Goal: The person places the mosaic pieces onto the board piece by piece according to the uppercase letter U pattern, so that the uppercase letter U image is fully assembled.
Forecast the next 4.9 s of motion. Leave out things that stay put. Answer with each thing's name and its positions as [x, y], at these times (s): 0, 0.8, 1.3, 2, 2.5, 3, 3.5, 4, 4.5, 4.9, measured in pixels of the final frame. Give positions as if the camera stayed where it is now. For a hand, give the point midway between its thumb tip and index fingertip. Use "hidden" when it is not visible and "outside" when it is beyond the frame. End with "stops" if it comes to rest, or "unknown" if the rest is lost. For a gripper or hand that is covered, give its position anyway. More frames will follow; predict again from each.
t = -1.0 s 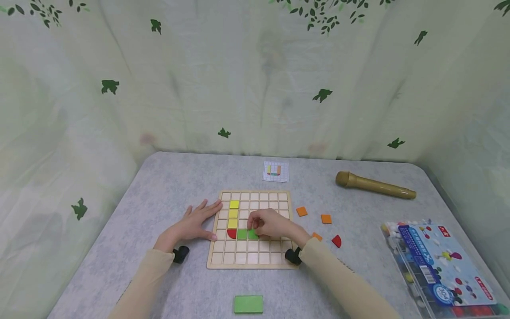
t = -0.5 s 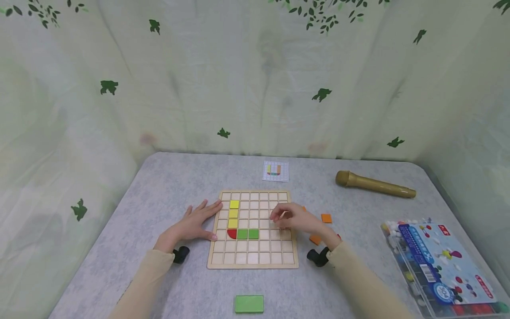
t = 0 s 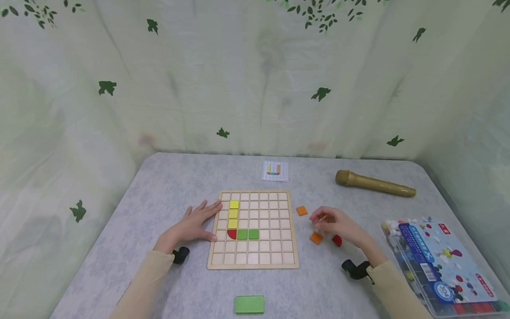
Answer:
red quarter-circle tile: [337, 241] [337, 240] [336, 241] [305, 232] [274, 234] [264, 234] stops
right hand: [305, 222] [328, 239] [326, 239] [295, 229] [268, 231] [257, 231] [257, 230] [271, 223] [301, 224] [309, 231]

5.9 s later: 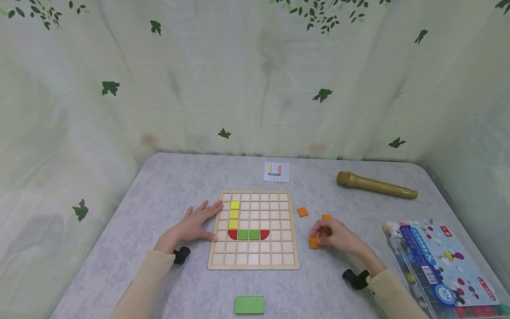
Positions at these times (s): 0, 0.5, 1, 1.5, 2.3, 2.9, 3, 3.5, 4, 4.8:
orange square tile: [314, 242] [301, 230] [280, 223] [267, 222] stops
orange square tile: [303, 212] [303, 212] [303, 212] [303, 212] [303, 212] [303, 212] [303, 212] [303, 212] [304, 212] [280, 209]
right hand: [307, 238] [292, 227] [271, 218] [259, 218] [258, 220] [283, 203] [288, 202] [298, 208] [297, 211] [272, 206]

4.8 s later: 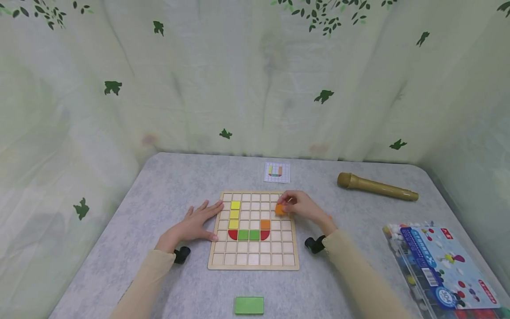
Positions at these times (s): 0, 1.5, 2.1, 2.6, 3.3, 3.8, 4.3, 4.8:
orange square tile: [280, 210] [265, 215] stops
orange square tile: [328, 221] [328, 221] [328, 221] [327, 220] [323, 219] [299, 213] [281, 206] [269, 205]
right hand: [273, 206] [269, 207] [305, 205] [318, 215] [313, 219] [290, 210] [271, 202] [260, 202]

